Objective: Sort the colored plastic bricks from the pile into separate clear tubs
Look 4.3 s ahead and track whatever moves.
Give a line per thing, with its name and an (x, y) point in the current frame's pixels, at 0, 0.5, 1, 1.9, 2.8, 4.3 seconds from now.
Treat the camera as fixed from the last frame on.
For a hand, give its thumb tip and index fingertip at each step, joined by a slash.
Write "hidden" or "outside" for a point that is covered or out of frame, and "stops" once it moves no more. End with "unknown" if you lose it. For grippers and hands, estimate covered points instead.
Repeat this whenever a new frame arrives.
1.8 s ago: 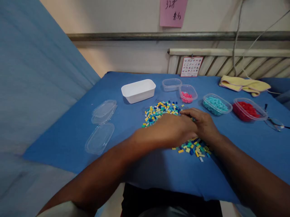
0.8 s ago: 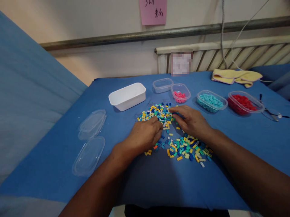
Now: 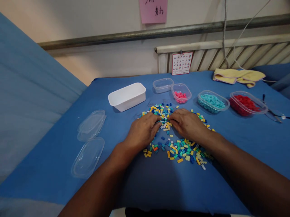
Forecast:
left hand: (160, 124)/(161, 122) (161, 122)/(162, 121) (168, 126)/(169, 125) (149, 112)/(151, 111) (154, 117)/(155, 117) (156, 119)/(159, 115)
right hand: (171, 121)/(168, 122) (175, 125)/(173, 125) (170, 130)/(167, 127) (217, 97)/(215, 92) (165, 113)/(164, 115) (171, 120)/(165, 120)

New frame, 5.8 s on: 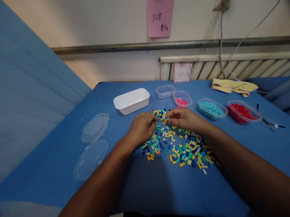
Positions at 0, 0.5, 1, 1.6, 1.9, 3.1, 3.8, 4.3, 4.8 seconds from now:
left hand: (154, 124)/(158, 123) (158, 128)/(162, 127) (161, 125)/(161, 124) (162, 126)/(162, 126) (162, 127)/(161, 126) (164, 122)/(162, 118) (162, 120)/(164, 117) (161, 119)/(164, 115) (159, 117)/(161, 116)
right hand: (168, 123)/(165, 120) (171, 118)/(167, 117) (171, 121)/(167, 123) (170, 119)/(165, 120) (172, 124)/(168, 125) (162, 120)/(162, 116) (162, 119)/(162, 115) (160, 120)/(163, 116) (162, 117)/(164, 113)

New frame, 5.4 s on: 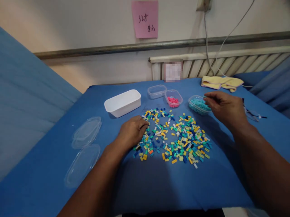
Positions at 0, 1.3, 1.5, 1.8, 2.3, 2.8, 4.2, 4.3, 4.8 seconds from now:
left hand: (147, 126)/(149, 126) (148, 123)/(148, 121) (154, 120)/(150, 119) (158, 123)/(155, 122) (159, 126)/(159, 122) (153, 121)/(152, 122) (164, 126)/(166, 127) stops
right hand: (205, 100)/(203, 96) (182, 123)/(175, 122) (172, 133)/(166, 130) (170, 132)/(165, 127) (169, 132)/(167, 133) (174, 127)/(168, 127) (167, 130)/(165, 128) stops

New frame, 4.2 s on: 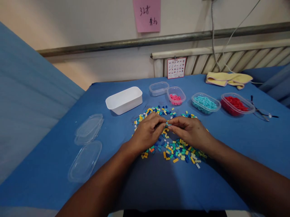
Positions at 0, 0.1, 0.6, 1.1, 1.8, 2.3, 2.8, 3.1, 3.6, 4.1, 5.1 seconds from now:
left hand: (165, 124)/(167, 125) (165, 125)/(168, 125) (167, 126)/(168, 125) (166, 124)/(168, 125) (148, 114)/(150, 110) (143, 113)/(145, 111) (151, 120)/(152, 117) (153, 124)/(154, 115) (162, 128)/(157, 111) (161, 124)/(157, 113) (161, 126)/(162, 118)
right hand: (169, 128)/(166, 127) (169, 127)/(166, 126) (169, 127)/(166, 127) (169, 126)/(166, 128) (198, 102)/(196, 101) (208, 99)/(207, 98) (198, 104)/(195, 103) (167, 137)/(159, 126) (169, 132)/(166, 128) (169, 127)/(164, 125) (166, 111)/(163, 109)

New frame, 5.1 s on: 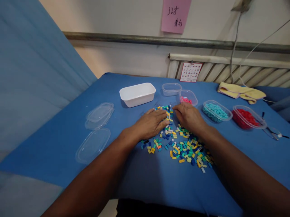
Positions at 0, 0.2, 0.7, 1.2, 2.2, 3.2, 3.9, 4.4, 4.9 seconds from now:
left hand: (170, 124)/(170, 117) (166, 119)/(167, 117) (157, 108)/(155, 112) (148, 104)/(148, 110) (146, 102)/(146, 108) (149, 104)/(148, 111) stops
right hand: (175, 110)/(172, 109) (175, 110)/(172, 110) (180, 108)/(178, 107) (190, 102)/(188, 101) (218, 102)/(216, 101) (166, 107)/(161, 104) (163, 112)/(161, 112) (166, 110)/(164, 109) (165, 112)/(165, 113)

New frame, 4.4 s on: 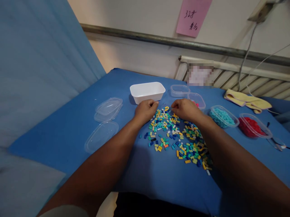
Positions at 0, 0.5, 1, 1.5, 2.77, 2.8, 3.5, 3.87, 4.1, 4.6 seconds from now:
left hand: (158, 102)/(156, 110) (158, 103)/(156, 110) (159, 104)/(157, 109) (176, 122)/(179, 121) (173, 119)/(174, 119) (172, 119)/(174, 119) (166, 108)/(170, 106) (173, 117)/(174, 116) (176, 118)/(177, 118) (183, 124)/(183, 122)
right hand: (174, 110)/(171, 109) (173, 112)/(172, 112) (225, 112)/(223, 109) (203, 119)/(201, 116) (183, 125)/(174, 119) (183, 125)/(175, 119) (183, 127)/(178, 126) (182, 127)/(178, 127) (185, 125)/(181, 124) (190, 123)/(186, 120)

